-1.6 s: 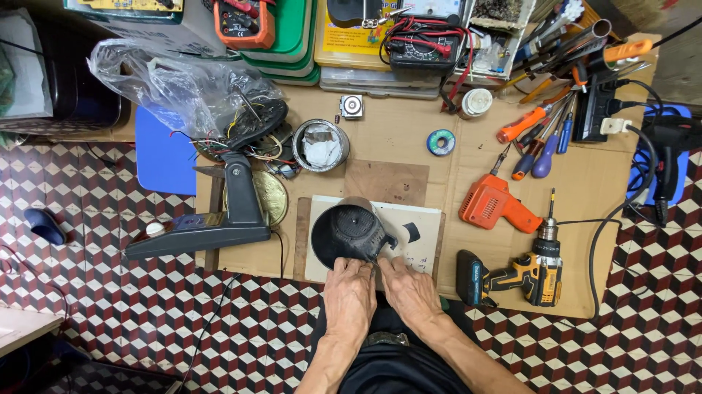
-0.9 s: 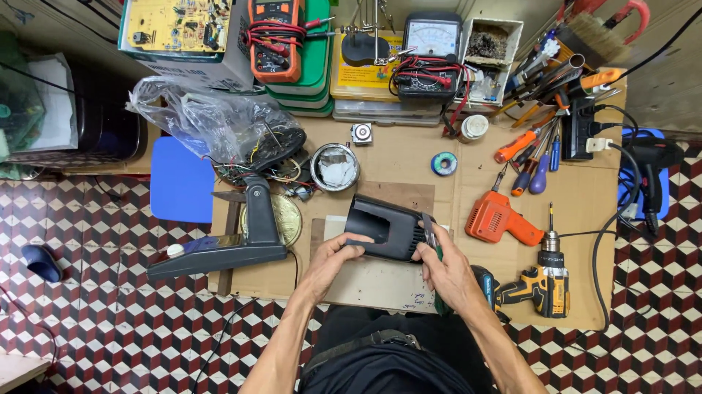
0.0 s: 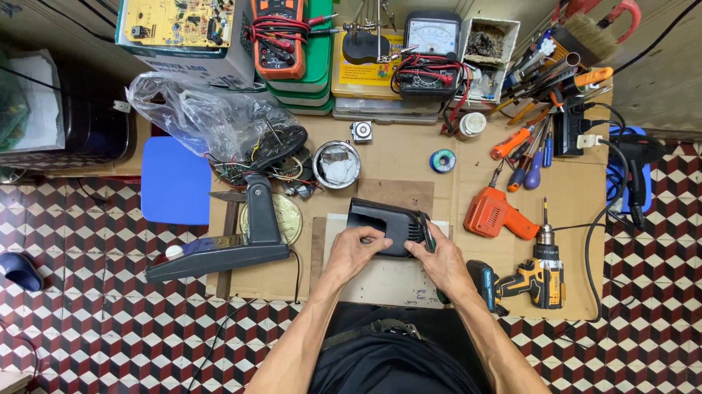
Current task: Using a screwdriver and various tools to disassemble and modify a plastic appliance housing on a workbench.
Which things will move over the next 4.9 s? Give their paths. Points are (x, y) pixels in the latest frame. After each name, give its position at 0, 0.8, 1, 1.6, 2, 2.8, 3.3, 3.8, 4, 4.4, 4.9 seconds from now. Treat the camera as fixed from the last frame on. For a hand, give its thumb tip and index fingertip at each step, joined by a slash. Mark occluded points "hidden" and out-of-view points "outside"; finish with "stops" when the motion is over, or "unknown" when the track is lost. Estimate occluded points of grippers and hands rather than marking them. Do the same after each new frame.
green-handled utility knife: (434, 254) (434, 248) (434, 248) (435, 250) (435, 250) (434, 248) (435, 248) (433, 248) (434, 248) (442, 243) (440, 227)
left hand: (389, 244)/(381, 240) (386, 229)/(382, 230) (381, 226)/(385, 230) (382, 221)/(385, 229) (384, 229)/(384, 229) (381, 217)/(381, 224) (381, 219)/(380, 228) (372, 233)/(377, 235) (359, 227)/(362, 231) (408, 283)/(403, 286) (418, 259)/(422, 254)

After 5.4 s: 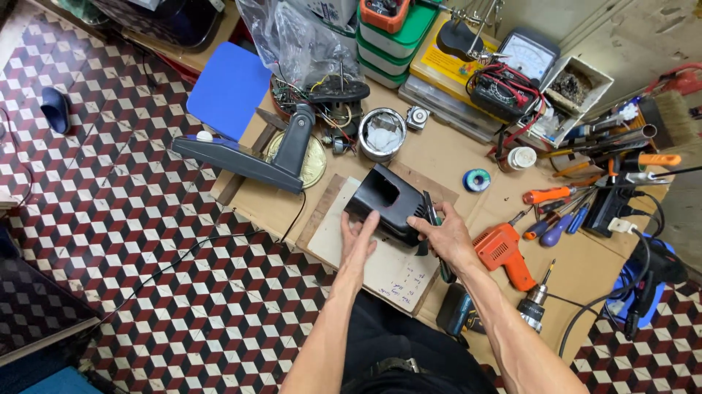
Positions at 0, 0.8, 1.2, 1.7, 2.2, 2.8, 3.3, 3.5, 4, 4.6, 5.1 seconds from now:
black plastic appliance housing: (389, 205) (359, 211) (361, 214) (371, 207) (381, 210) (380, 210) (384, 212) stops
green-handled utility knife: (438, 232) (419, 268) (424, 239) (428, 243) (444, 244) (439, 255) (453, 255) (454, 257) (447, 264) (448, 259) (444, 267)
left hand: (368, 215)/(344, 211) (355, 213)/(336, 193) (359, 219)/(329, 198) (390, 245)/(344, 193) (397, 254)/(375, 199) (392, 255)/(379, 203) (386, 260)/(376, 203) (385, 260)/(372, 203) (385, 263)/(374, 205) (381, 258)/(381, 208) (381, 259)/(380, 207)
right hand: (409, 219)/(427, 211) (407, 252)/(405, 238) (413, 216)/(406, 214) (419, 215)/(414, 224) (424, 216)/(420, 217) (414, 229)/(410, 238) (425, 226)/(419, 229) (427, 230)/(420, 230) (422, 234)/(420, 243) (420, 241)/(418, 246) (418, 243)/(415, 248)

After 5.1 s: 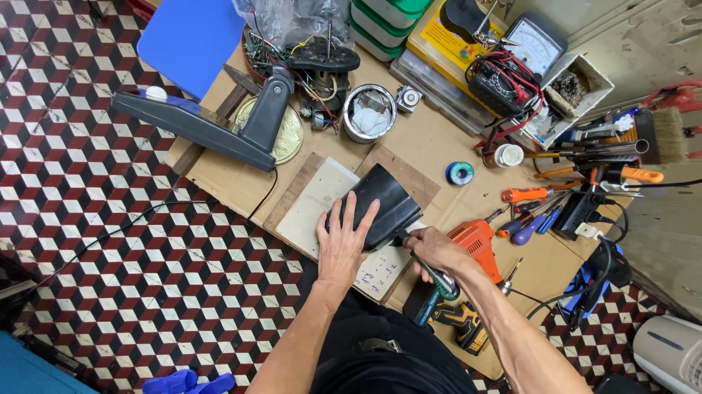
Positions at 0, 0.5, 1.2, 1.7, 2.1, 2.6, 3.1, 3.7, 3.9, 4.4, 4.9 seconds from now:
green-handled utility knife: (431, 267) (414, 253) (417, 251) (422, 251) (427, 241) (425, 238) stops
left hand: (367, 253)/(374, 200) (369, 247)/(352, 175) (374, 243)/(346, 173) (377, 243)/(350, 175) (380, 243)/(353, 177) (377, 244)/(352, 177) (378, 242)/(358, 183) (374, 245)/(361, 185) stops
right hand: (407, 240)/(403, 244) (405, 217)/(395, 226) (406, 219)/(404, 209) (407, 218)/(401, 215) (408, 227)/(420, 231) (404, 235)/(413, 230) (406, 231)/(413, 237) (406, 232)/(412, 233) (406, 232)/(412, 232) (406, 229)/(411, 231) (406, 229)/(415, 237)

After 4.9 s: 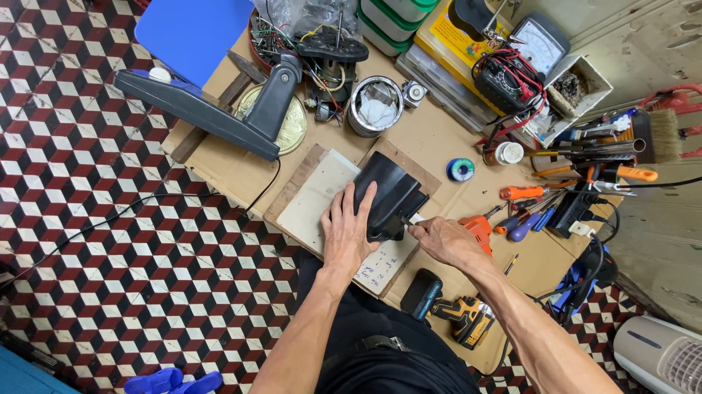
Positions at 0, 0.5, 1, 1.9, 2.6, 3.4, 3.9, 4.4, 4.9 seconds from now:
black plastic appliance housing: (388, 197) (378, 195) (356, 192) (354, 209) (355, 206) (361, 205) stops
green-handled utility knife: (431, 233) (449, 228) (428, 232) (400, 261) (389, 256) (410, 235) (407, 230) (387, 260) (400, 264)
left hand: (377, 247)/(372, 183) (366, 238)/(348, 167) (334, 230)/(331, 171) (346, 205)/(302, 184) (347, 205)/(318, 173) (351, 205)/(326, 169) (352, 205)/(326, 168) (358, 205)/(327, 168) (359, 205)/(328, 170)
right hand: (412, 228)/(420, 236) (429, 196)/(432, 205) (397, 215)/(407, 221) (374, 254)/(380, 264) (374, 254)/(378, 214) (388, 228)/(397, 209) (381, 221)/(399, 221) (367, 245)/(364, 226) (382, 239)/(379, 241)

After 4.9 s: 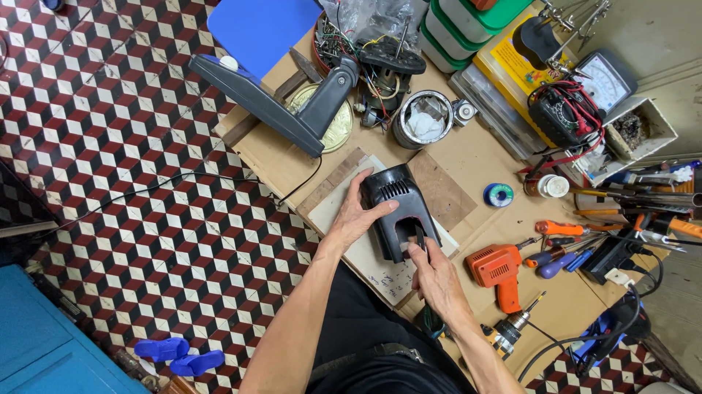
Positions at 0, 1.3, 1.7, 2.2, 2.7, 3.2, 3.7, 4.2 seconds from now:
black plastic appliance housing: (398, 209) (401, 203) (393, 207) (378, 214) (408, 203) (412, 204) stops
green-handled utility knife: (427, 274) (449, 245) (440, 249) (437, 250) (438, 250) (442, 236) (443, 235) (437, 240)
left hand: (395, 207)/(369, 168) (415, 260)/(373, 193) (361, 214)/(377, 178) (385, 192)/(398, 184) (422, 199)/(430, 163) (424, 190)/(430, 171) stops
right hand: (413, 245)/(408, 247) (430, 232)/(435, 244) (421, 235)/(427, 236) (422, 224)/(419, 239) (433, 228)/(425, 215) (432, 219)/(426, 218) (432, 218)/(428, 211) (425, 226)/(418, 220)

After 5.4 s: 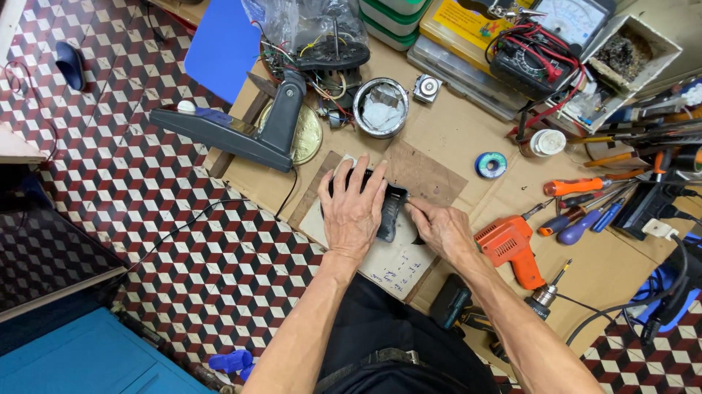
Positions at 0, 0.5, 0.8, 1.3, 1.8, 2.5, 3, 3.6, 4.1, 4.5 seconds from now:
green-handled utility knife: (428, 222) (422, 230) (425, 224) (419, 235) (431, 253) (433, 254) (435, 255) (423, 230) (416, 256) (418, 237)
right hand: (410, 209)/(408, 201) (405, 219)/(401, 215) (404, 216)/(403, 210) (400, 224)/(394, 228) (400, 224)/(393, 237) (403, 220)/(395, 234) (399, 227)/(393, 241) (403, 219)/(398, 218) (397, 224)/(393, 238) (401, 212)/(400, 229)

